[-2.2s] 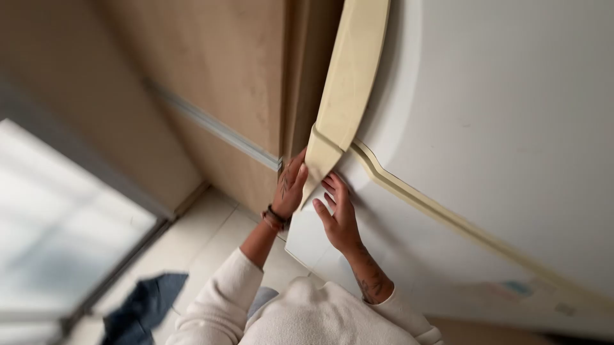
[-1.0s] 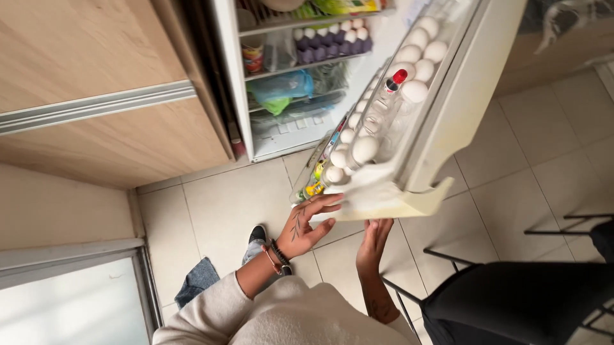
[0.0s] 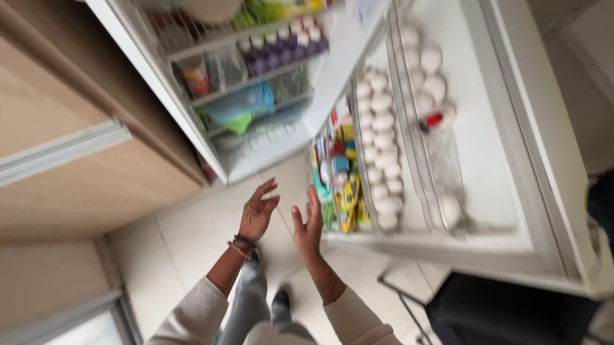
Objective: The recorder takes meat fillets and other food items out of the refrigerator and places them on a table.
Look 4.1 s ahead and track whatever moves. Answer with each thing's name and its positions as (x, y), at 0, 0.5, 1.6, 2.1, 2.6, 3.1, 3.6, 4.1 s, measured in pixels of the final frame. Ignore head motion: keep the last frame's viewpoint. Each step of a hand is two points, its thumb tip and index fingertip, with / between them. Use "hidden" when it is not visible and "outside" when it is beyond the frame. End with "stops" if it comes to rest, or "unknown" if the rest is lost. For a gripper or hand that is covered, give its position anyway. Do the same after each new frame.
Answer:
knotted blue plastic bag of food: (240, 103) (240, 103) (237, 114) (262, 147) (303, 235) outside outside outside
left hand: (277, 197)/(274, 179) (233, 143)/(229, 137) (214, 148)/(219, 144) (223, 158)/(225, 157) (250, 219)/(259, 224) outside outside outside
right hand: (293, 207)/(312, 187) (263, 134)/(264, 133) (252, 122)/(254, 124) (278, 172)/(278, 169) (347, 289)/(352, 260) outside outside outside

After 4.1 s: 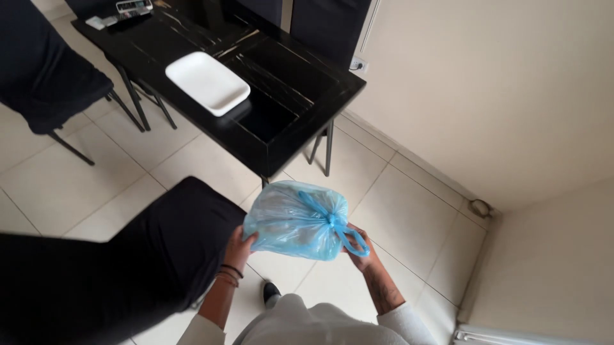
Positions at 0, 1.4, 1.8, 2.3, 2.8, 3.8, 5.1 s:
knotted blue plastic bag of food: (296, 220) (268, 122) (263, 115) stops
left hand: (259, 233)/(253, 228) (262, 135)/(245, 147) (260, 152)/(254, 149) outside outside outside outside
right hand: (338, 232)/(335, 226) (293, 89)/(287, 80) (266, 114)/(255, 104) (243, 321)/(230, 325) outside outside outside

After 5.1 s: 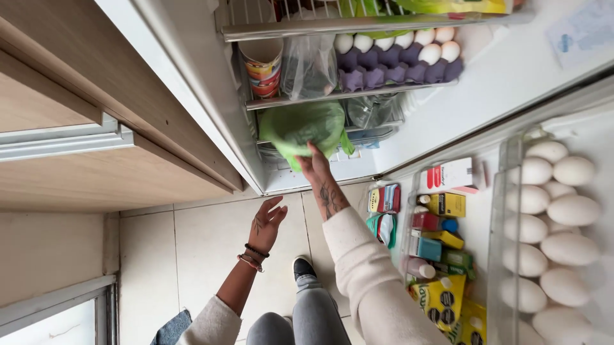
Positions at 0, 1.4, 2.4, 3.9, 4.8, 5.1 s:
white lower refrigerator door: (518, 240) (518, 240) (571, 322) (606, 171) hidden hidden
green plastic bag: (302, 130) outside outside outside outside outside
left hand: (287, 208)/(283, 198) outside outside outside outside outside
right hand: (311, 143)/(309, 143) outside outside outside outside outside

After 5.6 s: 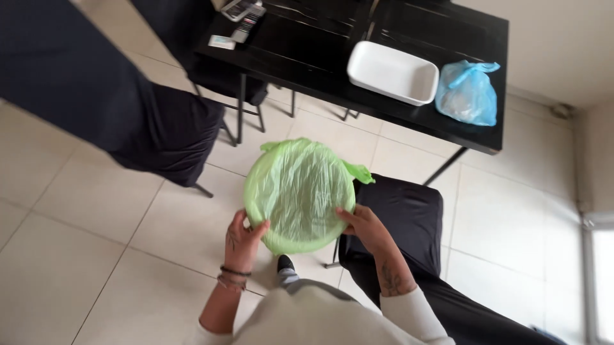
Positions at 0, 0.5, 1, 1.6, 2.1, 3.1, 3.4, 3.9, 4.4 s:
green plastic bag: (300, 196) (318, 111) (307, 56) (305, 31) (302, 25) (307, 18) (306, 16) (306, 14) (310, 28)
left hand: (271, 223)/(259, 213) (285, 117)/(280, 113) (283, 55)/(278, 54) (280, 18)/(273, 5) (298, 50)/(302, 28) (314, 58)/(301, 48) (303, 48)/(298, 50) (297, 43)/(287, 38) (280, 58)/(275, 59)
right hand: (336, 209)/(335, 213) (340, 125)/(342, 133) (319, 68)/(323, 81) (336, 41)/(335, 50) (325, 14)/(326, 17) (312, 44)/(318, 49) (308, 41)/(310, 43) (306, 42)/(314, 44) (328, 48)/(328, 51)

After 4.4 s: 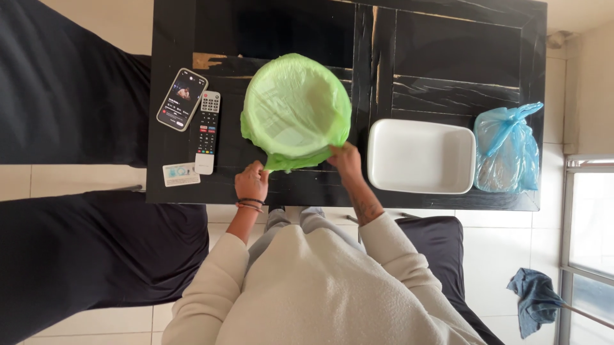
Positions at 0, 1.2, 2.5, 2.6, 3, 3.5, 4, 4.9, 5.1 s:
green plastic bag: (296, 111) (296, 111) (306, 124) stops
left hand: (268, 168)/(262, 173) (279, 161)/(274, 165) (109, 203)/(166, 161) (103, 196)/(148, 170) (92, 195)/(131, 175) (114, 173)/(151, 155) (110, 155)/(160, 144) (133, 159)/(161, 152) (200, 164)/(203, 149)
right hand: (332, 146)/(332, 145) (343, 140)/(348, 142) (203, 177)/(205, 155) (194, 174)/(193, 160) (183, 179)/(173, 167) (159, 164)/(149, 163) (173, 159)/(174, 150) (169, 178)/(177, 167) (219, 172)/(216, 163)

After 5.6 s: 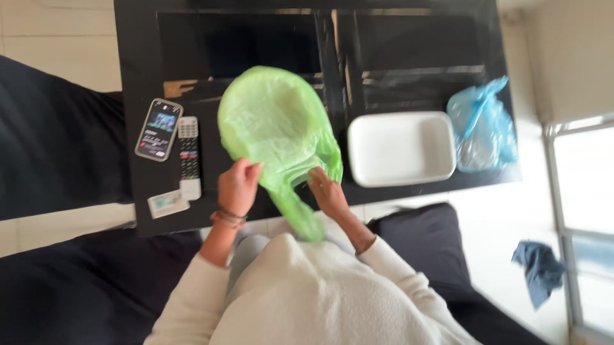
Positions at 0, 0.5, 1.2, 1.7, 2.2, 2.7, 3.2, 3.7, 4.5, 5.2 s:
green plastic bag: (275, 129) (262, 123) (265, 121) (277, 126) (292, 105) (297, 108) (295, 97) (324, 64) (410, 33) (408, 17)
white bowl of meat fillets: (278, 139) (278, 139) (270, 138) (280, 144) (297, 134) (298, 138) (295, 132) (326, 102) (424, 55) (415, 60)
left hand: (262, 167)/(253, 171) (217, 152)/(204, 152) (212, 112)/(222, 120) (221, 96)/(220, 105) (213, 99)/(224, 124) (241, 151)/(250, 156) (261, 126)/(257, 130) (298, 76)/(288, 83) (415, 47)/(385, 40) (400, 71)/(379, 47)
right hand: (311, 184)/(313, 171) (308, 146)/(315, 105) (297, 161)/(289, 158) (307, 153)/(301, 151) (325, 151)/(319, 152) (340, 160)/(333, 162) (348, 149)/(341, 152) (382, 120)/(374, 124) (448, 70)/(445, 77) (493, 15)/(488, 5)

